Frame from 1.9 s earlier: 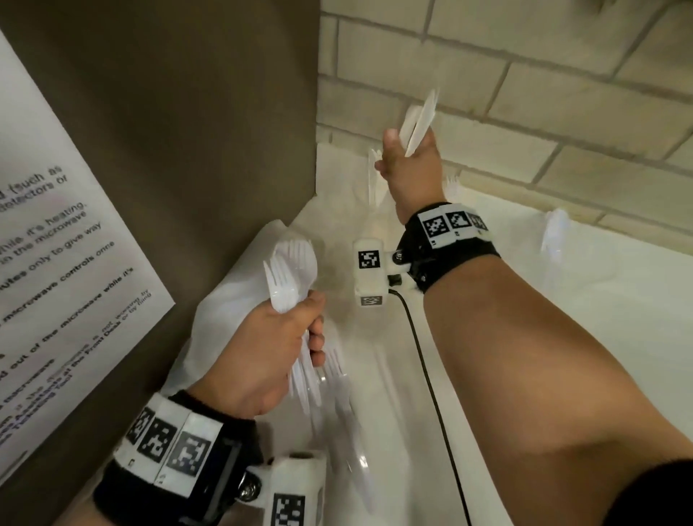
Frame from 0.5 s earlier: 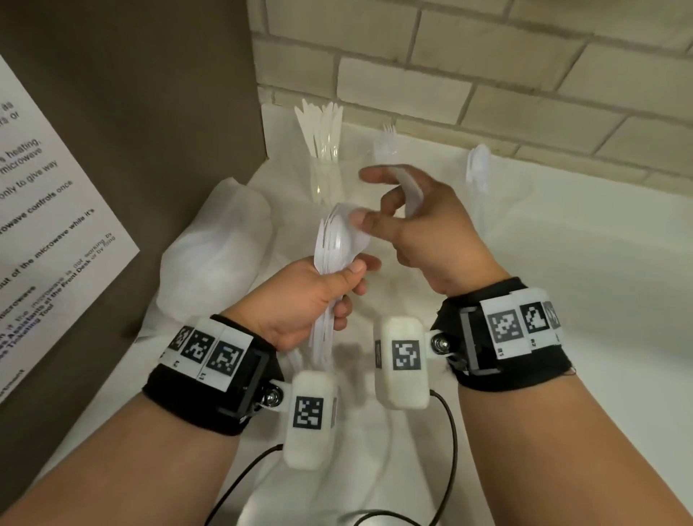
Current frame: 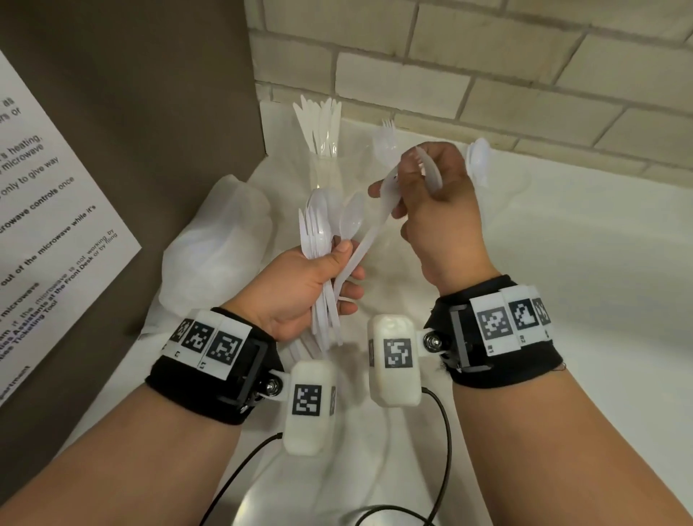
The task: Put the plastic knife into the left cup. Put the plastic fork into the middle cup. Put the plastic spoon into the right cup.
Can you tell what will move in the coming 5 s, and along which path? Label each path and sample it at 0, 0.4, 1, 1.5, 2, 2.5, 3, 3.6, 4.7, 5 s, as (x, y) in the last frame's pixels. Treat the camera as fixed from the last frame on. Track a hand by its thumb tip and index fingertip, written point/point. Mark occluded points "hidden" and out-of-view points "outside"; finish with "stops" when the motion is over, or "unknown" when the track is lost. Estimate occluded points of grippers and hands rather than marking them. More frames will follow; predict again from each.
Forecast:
bunch of white plastic spoons: (324, 266) (321, 244) (323, 256) (325, 255) (327, 250) (336, 244) (361, 262) (367, 269) (565, 111) (514, 160)
white plastic forks: (388, 206) (378, 223) (381, 243) (451, 149) (421, 130) hidden hidden hidden hidden hidden
left hand: (352, 242)/(365, 256) (358, 245)/(342, 238) (345, 240)/(361, 244) (350, 242)/(356, 247) (345, 242)/(358, 250) (359, 239)/(367, 244) (385, 260)/(396, 270) (410, 283)/(393, 301) (318, 309)/(297, 286) (297, 393)/(292, 277)
right hand: (409, 156)/(408, 164) (330, 224)/(356, 199) (373, 219)/(363, 210) (441, 142)/(433, 125) (405, 117)/(416, 105) (372, 150)/(374, 138) (383, 222)/(372, 195) (371, 239)/(356, 210) (605, 78)/(575, 68) (538, 125)/(520, 119)

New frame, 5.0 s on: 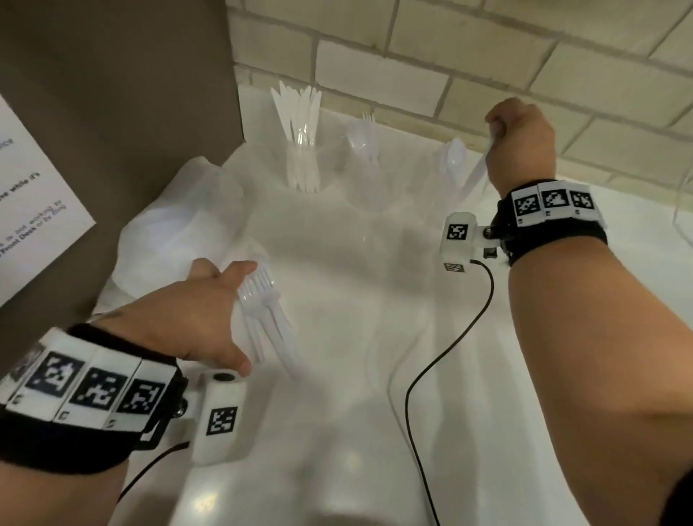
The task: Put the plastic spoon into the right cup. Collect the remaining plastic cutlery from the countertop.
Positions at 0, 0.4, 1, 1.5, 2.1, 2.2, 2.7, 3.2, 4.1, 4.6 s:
small bunch of mixed plastic cutlery: (269, 318) (269, 318) (262, 283) (283, 287) (298, 266) (304, 239) (296, 216) (240, 243) (214, 233) (236, 256)
white plastic knife: hidden hidden hidden hidden hidden hidden hidden hidden (229, 212) (280, 234)
white plastic fork: hidden hidden hidden hidden hidden hidden hidden hidden (218, 226) (247, 248)
white plastic spoon: hidden hidden hidden hidden hidden hidden hidden hidden (231, 212) (262, 235)
left hand: (252, 380)/(257, 263) (255, 374)/(248, 272) (237, 321)/(263, 279) (244, 298)/(248, 247) (244, 259)/(241, 230) (235, 232)/(251, 230) (240, 225)/(306, 271) (294, 243)/(269, 185) (246, 215)/(254, 219) (272, 242)/(290, 242)
right hand: (509, 127)/(493, 120) (424, 149)/(427, 136) (258, 316)/(284, 263) (319, 296)/(312, 278) (323, 284)/(307, 265) (309, 250)/(294, 234) (291, 218)/(293, 192) (262, 266)/(255, 258) (247, 270)/(270, 268) (292, 197)/(273, 202)

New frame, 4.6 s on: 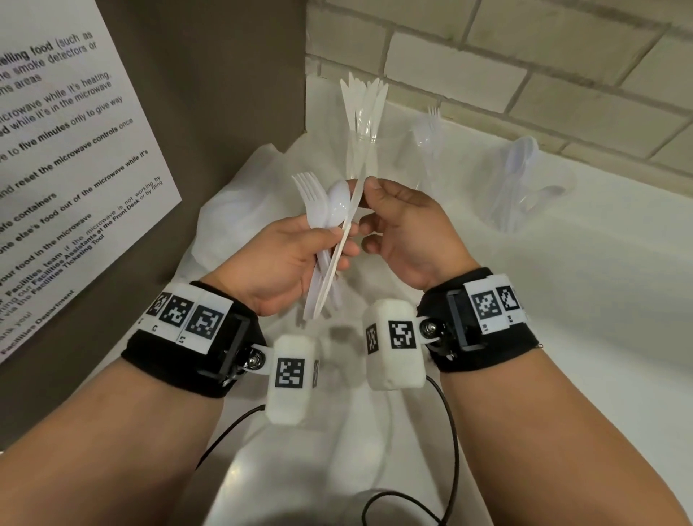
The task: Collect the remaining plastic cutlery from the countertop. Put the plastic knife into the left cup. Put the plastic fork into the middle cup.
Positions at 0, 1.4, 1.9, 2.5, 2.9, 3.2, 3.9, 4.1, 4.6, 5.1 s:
small bunch of mixed plastic cutlery: (324, 239) (343, 234) (355, 243) (369, 230) hidden hidden hidden hidden hidden hidden
white plastic fork: (321, 233) (341, 229) (354, 238) (366, 229) (492, 90) (466, 127) (452, 154) (452, 154) hidden hidden
white plastic spoon: (332, 222) (353, 221) (368, 230) (380, 238) (367, 240) (370, 236) (401, 245) (418, 254) (632, 115) hidden
left hand: (341, 230)/(358, 231) (352, 217)/(372, 224) (369, 227)/(386, 237) (380, 237)/(384, 248) (378, 246)/(382, 252) (373, 240)/(388, 248) (405, 243)/(415, 262) (422, 256)/(436, 271) (419, 293)/(428, 294) (349, 251)/(351, 240)
right hand: (364, 187)/(345, 191) (368, 210)/(353, 174) (379, 214)/(376, 205) (384, 189)/(383, 191) (551, 59)/(556, 53) (500, 95)/(492, 93) (416, 222)/(413, 223) (428, 235)/(423, 239) (684, 87)/(666, 78) (567, 144)/(586, 112)

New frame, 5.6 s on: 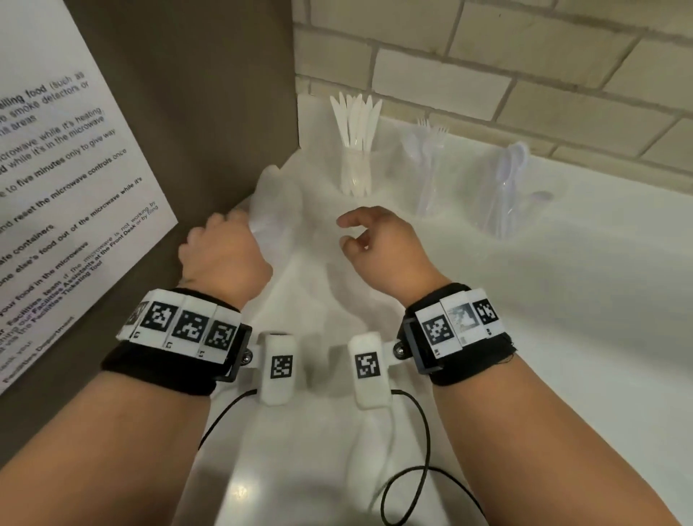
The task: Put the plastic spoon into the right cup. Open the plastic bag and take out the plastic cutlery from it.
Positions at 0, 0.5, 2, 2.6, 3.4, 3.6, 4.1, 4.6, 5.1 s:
translucent plastic zip bag: (271, 217) (326, 321) (333, 262) (357, 252) (363, 235) (356, 238) (358, 237) (360, 256) (354, 266)
left hand: (260, 260)/(242, 218) (323, 272)/(332, 255) (323, 190)/(313, 183) (254, 154)/(261, 147) (327, 182)/(352, 192) (347, 175)/(344, 167) (294, 185)/(306, 173) (321, 234)/(338, 226) (317, 232)/(329, 234)
right hand: (345, 235)/(338, 220) (345, 262)/(343, 234) (324, 179)/(322, 185) (437, 236)/(443, 221) (422, 201)/(414, 206) (377, 221)/(372, 234) (393, 246)/(382, 242) (386, 246)/(364, 256) (379, 252)/(363, 252)

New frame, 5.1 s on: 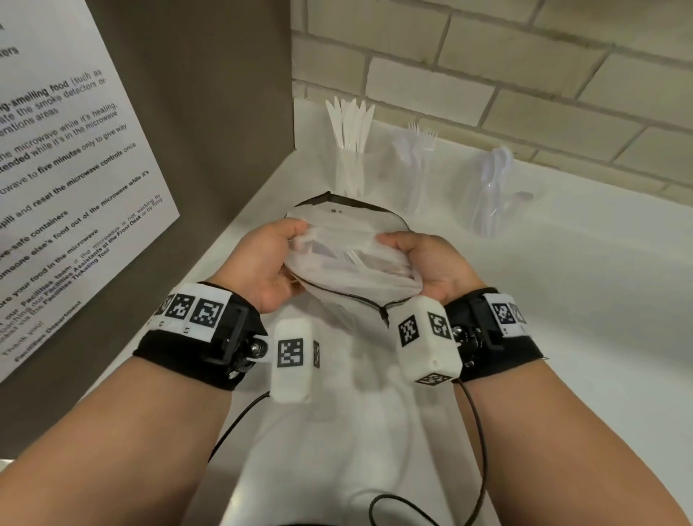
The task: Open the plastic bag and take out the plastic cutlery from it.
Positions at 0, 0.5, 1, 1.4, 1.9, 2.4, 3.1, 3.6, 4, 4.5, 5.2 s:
translucent plastic zip bag: (349, 258) (354, 269) (347, 274) (355, 269) (350, 287) (346, 297) (341, 293) (340, 298) (338, 300) (361, 291) (361, 291)
large bunch of mixed plastic cutlery: hidden hidden hidden hidden (336, 301) (343, 301) (348, 287) (346, 286) (356, 265) (413, 176) (398, 138)
left hand: (314, 226)/(325, 229) (306, 219)/(314, 202) (315, 212)/(324, 229) (320, 254)/(335, 249) (316, 324)/(329, 241) (303, 334)/(320, 262) (304, 316)/(317, 244) (311, 322)/(321, 246) (311, 316)/(325, 243) (347, 219)/(340, 197) (336, 218)/(379, 227)
right hand: (372, 245)/(357, 247) (390, 265)/(382, 206) (374, 254)/(374, 247) (398, 275)/(384, 225) (362, 287)/(347, 255) (351, 327)/(350, 288) (359, 309)/(362, 283) (346, 311)/(351, 284) (354, 283)/(369, 278) (390, 170)/(399, 159) (355, 158)/(380, 135)

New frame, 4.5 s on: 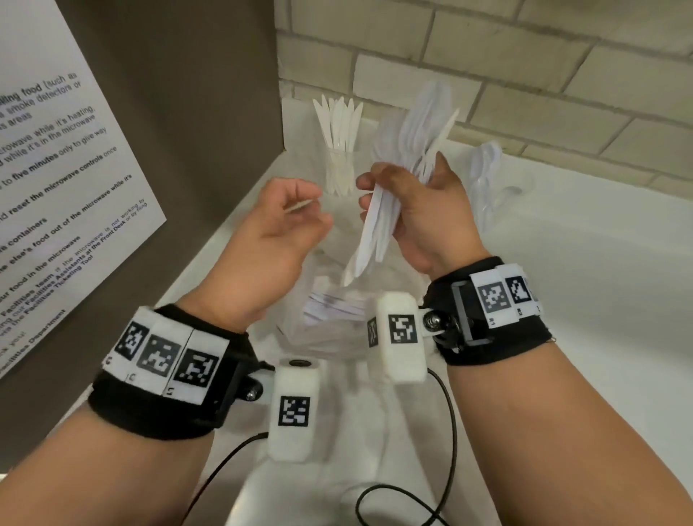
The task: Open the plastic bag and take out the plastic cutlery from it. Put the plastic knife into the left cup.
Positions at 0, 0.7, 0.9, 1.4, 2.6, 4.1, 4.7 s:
large bunch of mixed plastic cutlery: (398, 174) (381, 135) (365, 170) (375, 179) (306, 190) (320, 249) (306, 231)
white plastic knives: hidden hidden hidden hidden (308, 197) (388, 169) (371, 180)
left hand: (333, 218)/(326, 197) (324, 218)/(368, 226) (328, 208)/(369, 206) (315, 135)/(331, 152) (340, 203)/(360, 206) (355, 258)/(359, 267) (335, 222)/(343, 202)
right hand: (376, 168)/(385, 157) (339, 157)/(363, 133) (327, 171)/(346, 152) (320, 200)/(328, 185) (296, 269)/(305, 262) (401, 120)/(383, 136) (327, 200)/(341, 202)

